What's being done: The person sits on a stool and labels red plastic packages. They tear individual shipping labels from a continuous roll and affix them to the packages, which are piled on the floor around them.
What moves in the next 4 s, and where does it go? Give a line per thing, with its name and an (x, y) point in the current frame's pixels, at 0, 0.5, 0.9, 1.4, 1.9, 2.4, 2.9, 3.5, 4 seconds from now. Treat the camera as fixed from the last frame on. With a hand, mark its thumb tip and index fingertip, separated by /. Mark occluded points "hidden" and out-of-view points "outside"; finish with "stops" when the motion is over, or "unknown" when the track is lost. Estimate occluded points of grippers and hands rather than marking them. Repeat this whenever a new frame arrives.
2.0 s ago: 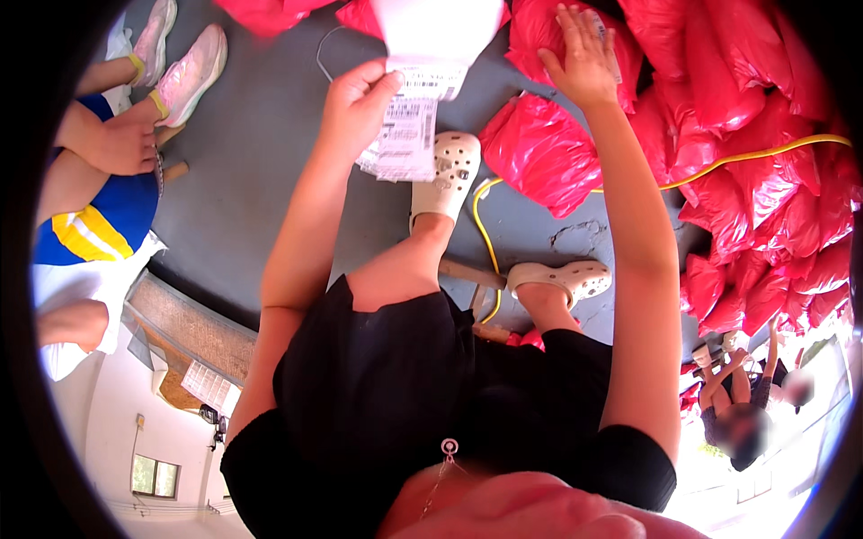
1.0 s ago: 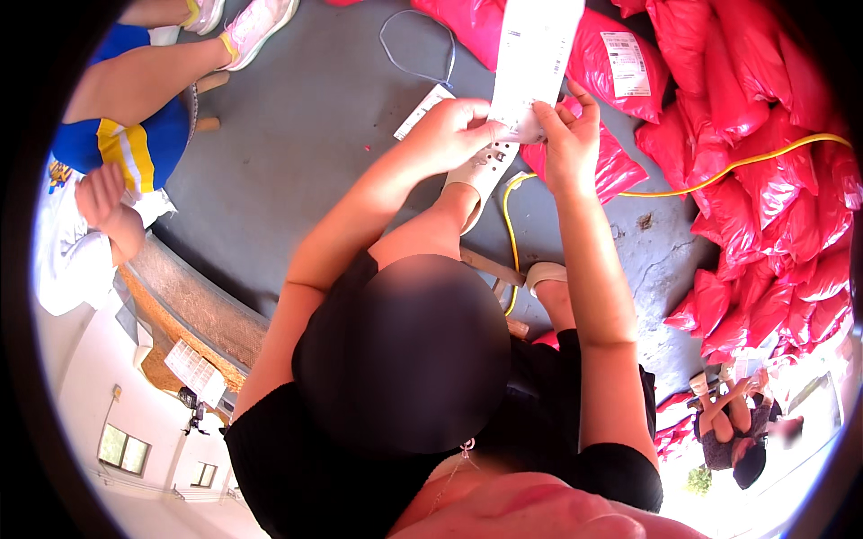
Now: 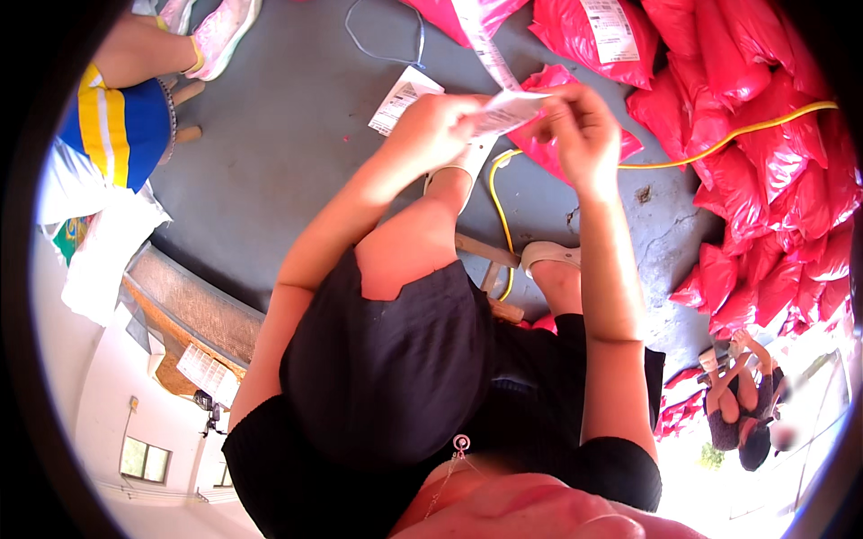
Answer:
strip of white shipping labels: (483, 51) (442, 72) (439, 69) (456, 38) (439, 25) (352, 5) (335, 9) outside outside
red plastic package: (596, 35) (596, 35) (596, 35) (596, 35) (579, 1) (550, 147) stops
red plastic package: (566, 128) (566, 128) (566, 128) (572, 121) (528, 211) stops
red plastic package: hidden hidden hidden hidden hidden outside outside (612, 59) (612, 59)
white shipping label: (510, 110) (583, 126) (569, 131) (573, 132) (535, 218) stops
left hand: (473, 115)/(482, 109) (427, 110)/(434, 105) (427, 111)/(436, 104) (434, 111)/(440, 109) (413, 97)/(424, 89) (348, 67)/(357, 54) (358, 70)/(365, 59) (352, 52)/(362, 40) (337, 60)/(346, 47)
right hand: (547, 103)/(547, 100) (585, 165)/(586, 159) (553, 173)/(564, 165) (582, 99)/(603, 96) outside (510, 86)/(548, 48) outside (437, 25)/outside (535, 23)/(527, 6)

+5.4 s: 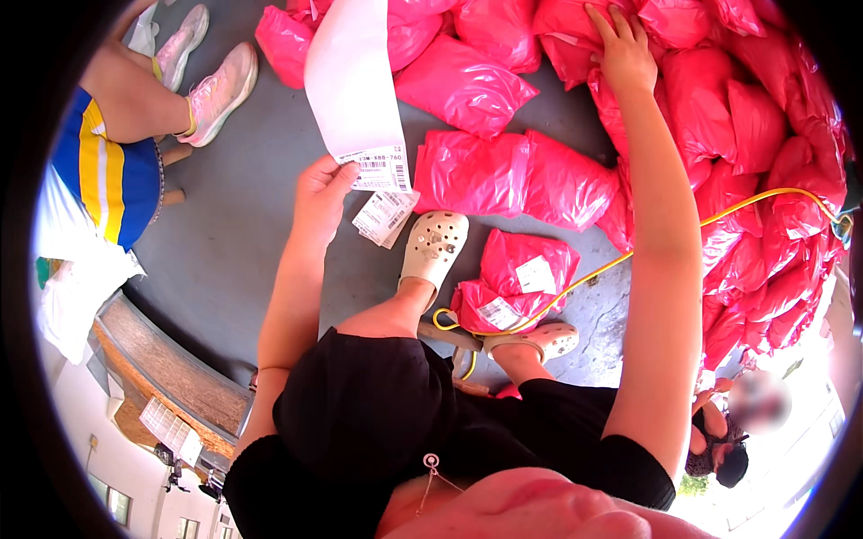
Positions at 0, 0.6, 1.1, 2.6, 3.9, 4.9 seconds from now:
strip of white shipping labels: (355, 92) (368, 111) (451, 143) (443, 155) (449, 145) (423, 148)
red plastic package: (583, 32) (533, 67) (548, 135) stops
left hand: (352, 166)/(362, 154) (366, 183)/(375, 167) (429, 215)/(431, 185) (423, 220)/(426, 195) (439, 257)/(440, 255) (404, 216)/(411, 211)
right hand: (602, 38)/(596, 10) (523, 136)/(535, 106) (465, 177)/(459, 174) (461, 195)/(486, 175) (466, 257)/(466, 250) (556, 147)/(561, 145)

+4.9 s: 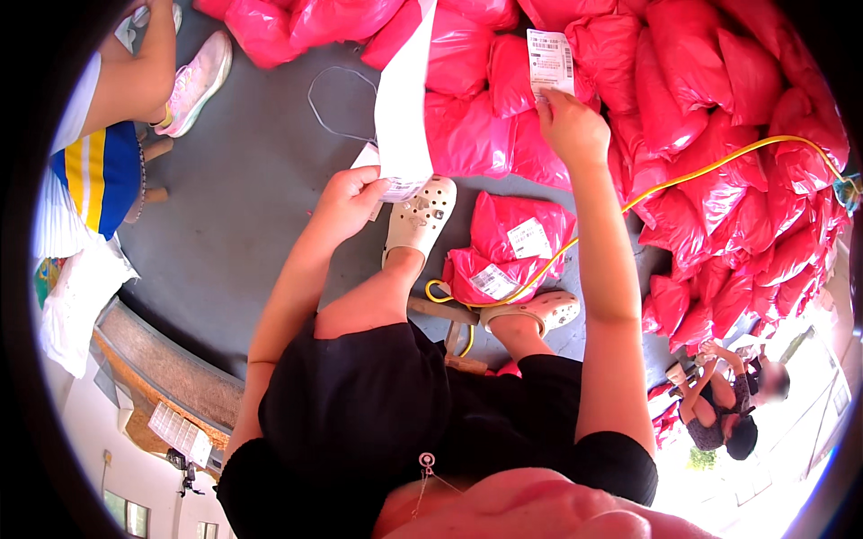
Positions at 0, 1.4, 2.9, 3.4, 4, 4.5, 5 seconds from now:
strip of white shipping labels: (405, 108) (426, 124) (373, 105) (363, 112) (379, 85) (452, 91) (471, 105)
white shipping label: hidden hidden (452, 68) (434, 34) (422, 42) (407, 53) (407, 53)
left hand: (387, 180)/(396, 174) (406, 133)/(409, 88) (324, 195)/(337, 189) (338, 182)/(354, 175) (347, 153)/(363, 137) (406, 174)/(413, 145) (444, 187)/(442, 181)
right hand: (547, 101)/(553, 99) (453, 155)/(484, 139) (531, 64)/(523, 63) (448, 73)/(450, 68) (413, 52)/(417, 13) (462, 144)/(498, 113) (463, 189)/(459, 177)

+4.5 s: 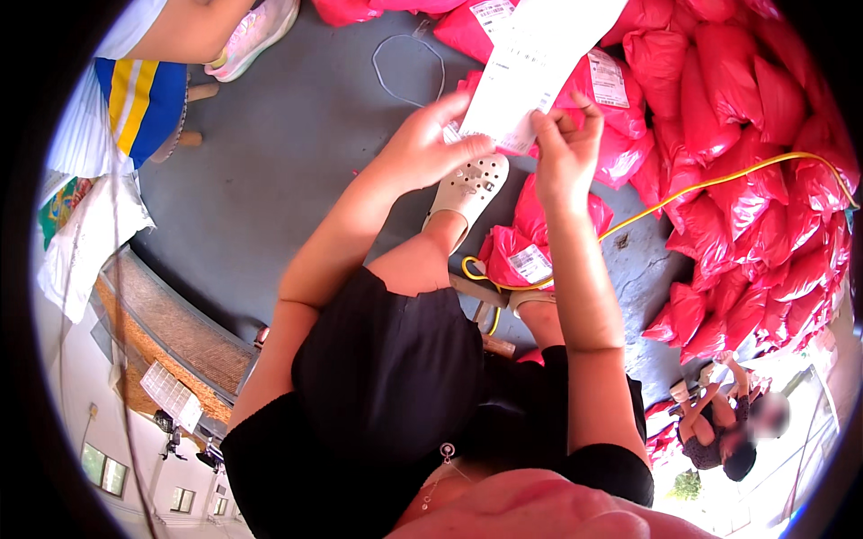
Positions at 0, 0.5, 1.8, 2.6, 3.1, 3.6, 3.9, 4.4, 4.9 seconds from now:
strip of white shipping labels: (533, 67) (554, 80) (417, 100) (470, 79) (523, 107) (511, 87) (548, 88) (546, 81) (528, 93)
left hand: (484, 131)/(489, 109) (517, 149)/(513, 146) (388, 121)/(397, 121) (442, 88)/(455, 79) (502, 95)/(512, 86) (502, 108)/(514, 101) (507, 152)/(508, 136) (503, 157)/(508, 152) (492, 142)/(499, 136)
right hand: (534, 117)/(566, 96) (537, 153)/(539, 139) (534, 164)/(536, 161) (517, 129)/(531, 98) (539, 186)/(579, 162) (524, 157)/(558, 139) (554, 126)/(585, 112) (531, 149)/(535, 140) (558, 151)/(559, 146)

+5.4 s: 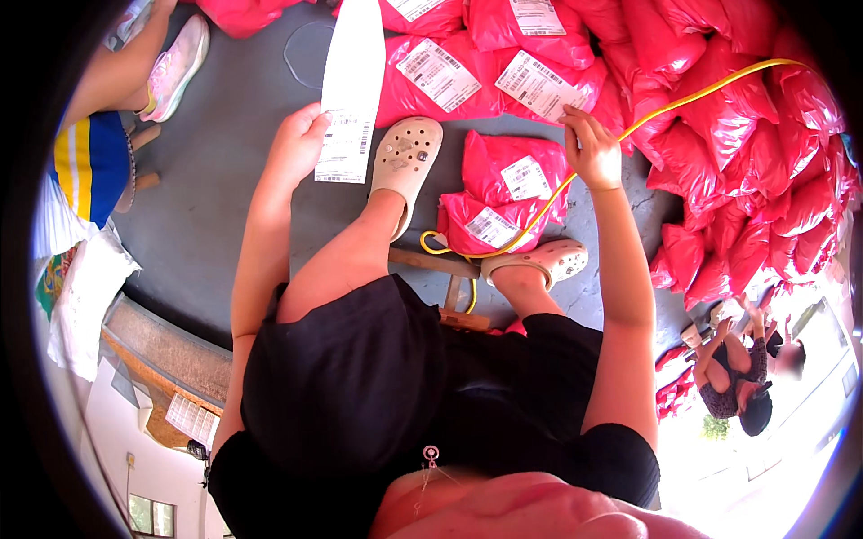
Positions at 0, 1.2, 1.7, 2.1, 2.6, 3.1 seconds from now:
strip of white shipping labels: (351, 88) (440, 17) outside outside outside outside
left hand: (327, 113)/(339, 112) (364, 107)/(381, 97) (397, 90)/(408, 63) (401, 92)/(398, 96) (402, 122)/(416, 114) (409, 125)/(419, 120)
right hand: (571, 124)/(570, 120) (520, 106)/(511, 78) (444, 84)/(477, 76) (463, 52)/(476, 32) (418, 113)/(410, 93) (417, 115)/(407, 96)

